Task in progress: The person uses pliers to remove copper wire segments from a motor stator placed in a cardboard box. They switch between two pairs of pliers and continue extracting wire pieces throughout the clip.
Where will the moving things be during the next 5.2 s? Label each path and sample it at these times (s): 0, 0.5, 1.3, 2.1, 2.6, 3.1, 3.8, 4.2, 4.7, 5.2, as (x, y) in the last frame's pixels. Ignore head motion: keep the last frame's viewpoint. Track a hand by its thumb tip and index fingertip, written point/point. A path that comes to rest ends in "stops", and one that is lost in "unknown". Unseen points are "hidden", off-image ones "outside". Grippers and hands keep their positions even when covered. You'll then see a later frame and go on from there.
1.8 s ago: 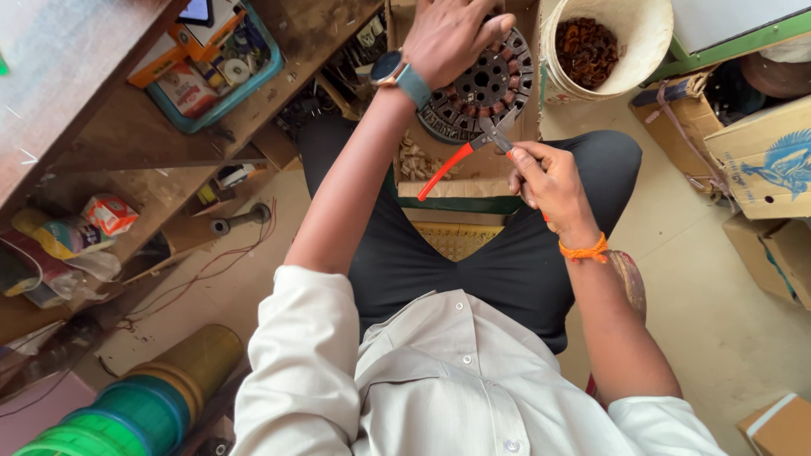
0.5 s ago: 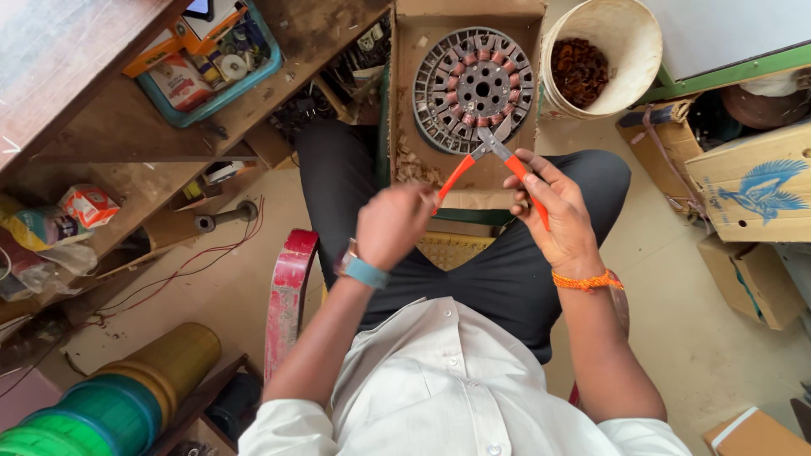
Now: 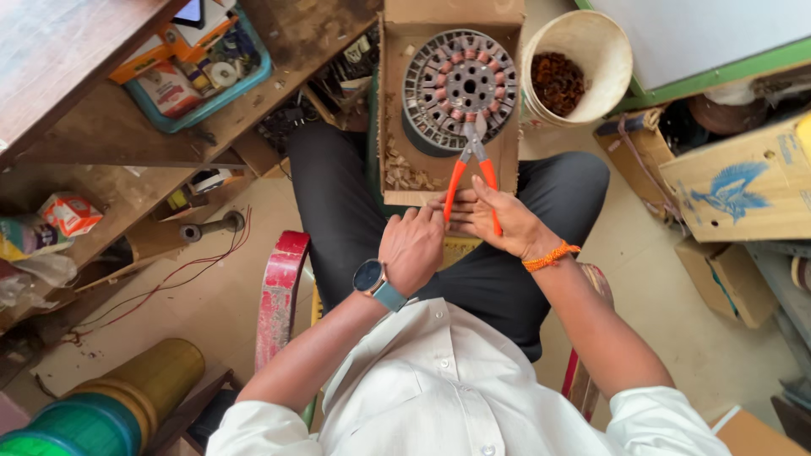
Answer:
orange-handled cutting pliers: (473, 171) (473, 178) (523, 185) (530, 183) (532, 172) (486, 164) (467, 167) (471, 166) (477, 169) (485, 165)
left hand: (434, 234)/(433, 225) (449, 225)/(455, 213) (448, 158)/(445, 150) (465, 141)/(478, 42) (496, 190)/(515, 215) (445, 168)/(441, 193) (459, 43)/(467, 40) (459, 48)/(470, 43) (403, 34)/(414, 36) (488, 243)/(466, 243)
right hand: (477, 175)/(441, 195) (475, 188)/(453, 197) (524, 189)/(493, 197) (508, 185)/(479, 192) (546, 181)/(527, 182) (513, 180)/(509, 160) (491, 174)/(489, 175) (499, 176)/(492, 162) (514, 170)/(496, 157) (505, 172)/(488, 158)

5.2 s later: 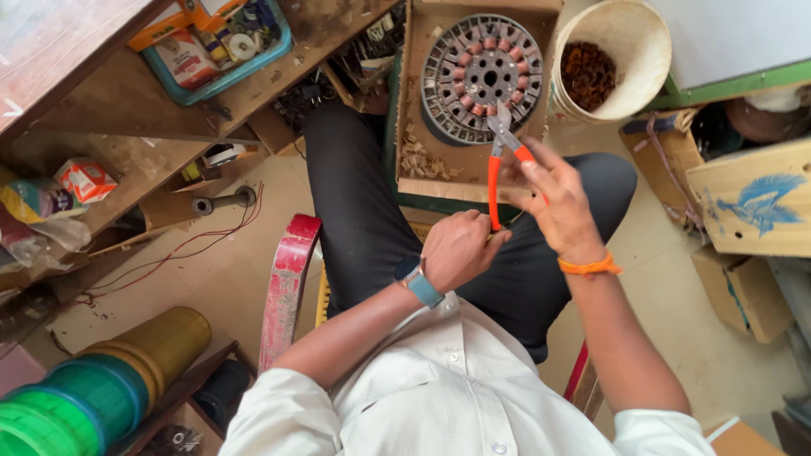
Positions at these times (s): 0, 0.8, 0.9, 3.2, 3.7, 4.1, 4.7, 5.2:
orange-handled cutting pliers: (507, 158) (490, 169) (488, 170) hidden hidden hidden hidden hidden
smartphone with lit screen: outside outside outside hidden hidden hidden (208, 200) (156, 187)
left hand: (503, 239)/(480, 238) (462, 192)/(467, 186) (461, 189)/(463, 186) (229, 5)/outside (232, 4)/outside (236, 5)/outside (242, 197)/(170, 156) (152, 152)/(96, 144)
right hand: (528, 168)/(511, 151) (478, 190)/(463, 197) (475, 193)/(463, 198) unknown

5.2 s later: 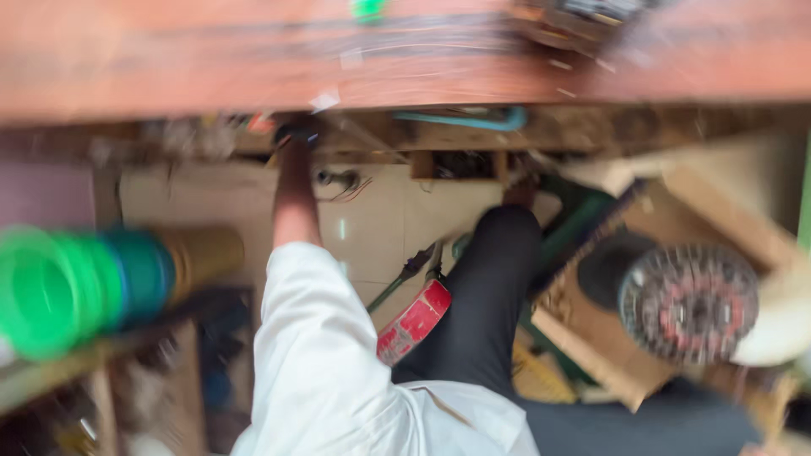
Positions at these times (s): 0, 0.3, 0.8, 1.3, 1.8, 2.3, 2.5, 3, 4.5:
orange-handled cutting pliers: hidden outside (711, 399) (657, 366) (643, 364) (615, 333) (618, 329) (618, 335) (602, 360)
round grey motor stator with copper coils: (689, 305) (689, 305) (689, 305) (689, 305) (659, 280) (638, 263) (650, 267) (658, 270) (656, 280)
smartphone with lit screen: (321, 152) (302, 130) (328, 135) stops
left hand: (332, 119)/(297, 85) (323, 126)/(300, 109) (591, 355)/(593, 346) (610, 349)/(592, 357) (666, 229)/(684, 203) (672, 228)/(670, 221) (690, 231)/(693, 228) (659, 212)/(638, 194) (657, 235)/(669, 211)
right hand: outside/(809, 388) outside (729, 435)/(703, 397) (688, 403)/(695, 381) (675, 393)/(674, 370) (640, 365)/(644, 346) (645, 365)/(641, 345) (660, 374)/(642, 344) (579, 361)/(567, 353)

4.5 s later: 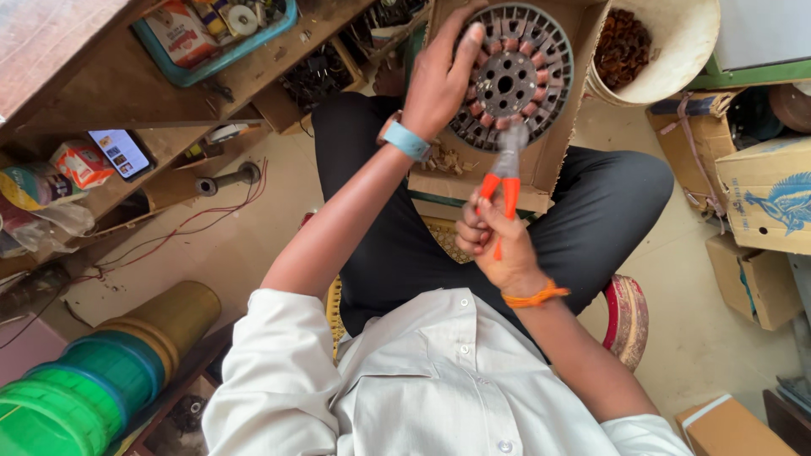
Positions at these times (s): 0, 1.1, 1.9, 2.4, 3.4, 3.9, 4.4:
orange-handled cutting pliers: (503, 185) (588, 187) (576, 164) (537, 170) (503, 151) (504, 162) (511, 165)
round grey motor stator with copper coils: (504, 79) (486, 64) (494, 64) (494, 64) (496, 67) (506, 83) (513, 82)
left hand: (472, 33)/(473, 1) (466, 134)/(474, 95) (540, 205)/(554, 195) (478, 156)/(482, 162) (485, 2)/(492, 7) (506, 17)/(504, 17) (454, 47)/(435, 33)
right hand: (484, 200)/(473, 200) (586, 186)/(551, 178) (591, 188)/(585, 162) (572, 181)/(568, 159) (544, 155)/(537, 134) (541, 170)/(533, 164) (558, 172)/(535, 156)

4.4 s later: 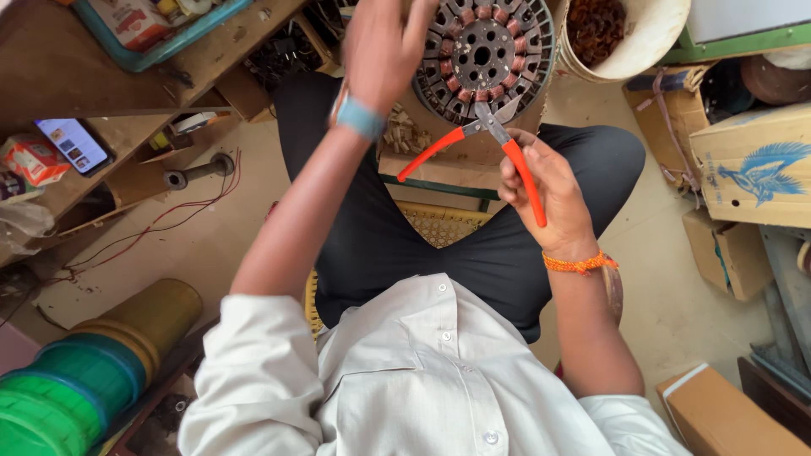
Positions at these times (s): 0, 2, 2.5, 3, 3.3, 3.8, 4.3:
orange-handled cutting pliers: (483, 144) (525, 158) (550, 131) (498, 138) (480, 131) (478, 130) (490, 122)
round grey motor stator with copper coils: (482, 57) (475, 42) (479, 39) (479, 39) (479, 39) (479, 37) (488, 38)
left hand: (418, 21)/(398, 7) outside (487, 141)/(517, 160) (458, 128)/(469, 149) (416, 7)/(414, 1) outside outside
right hand: (530, 150)/(507, 135) (504, 174)/(486, 172) (569, 146)/(559, 117) (534, 147)/(525, 124) (514, 139)/(503, 119) (507, 142)/(503, 119) (520, 143)/(519, 119)

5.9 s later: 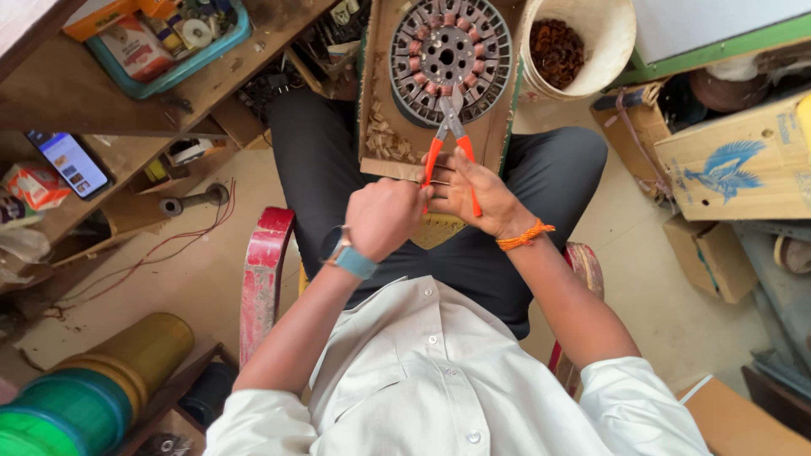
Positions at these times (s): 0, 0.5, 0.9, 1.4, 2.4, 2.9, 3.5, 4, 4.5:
orange-handled cutting pliers: (451, 147) (450, 158) (460, 138) (517, 146) (466, 148) (463, 144) (438, 140) (449, 137) (450, 138)
left hand: (427, 194)/(412, 204) (392, 32)/(392, 20) (421, 23)/outside unknown
right hand: (460, 153)/(427, 162) (431, 178)/(428, 171) (453, 161)/(455, 139) (502, 156)/(496, 141) (501, 147)/(492, 134) (495, 146)/(478, 147) (470, 145)/(463, 154) (480, 139)/(468, 155) (488, 139)/(478, 144)

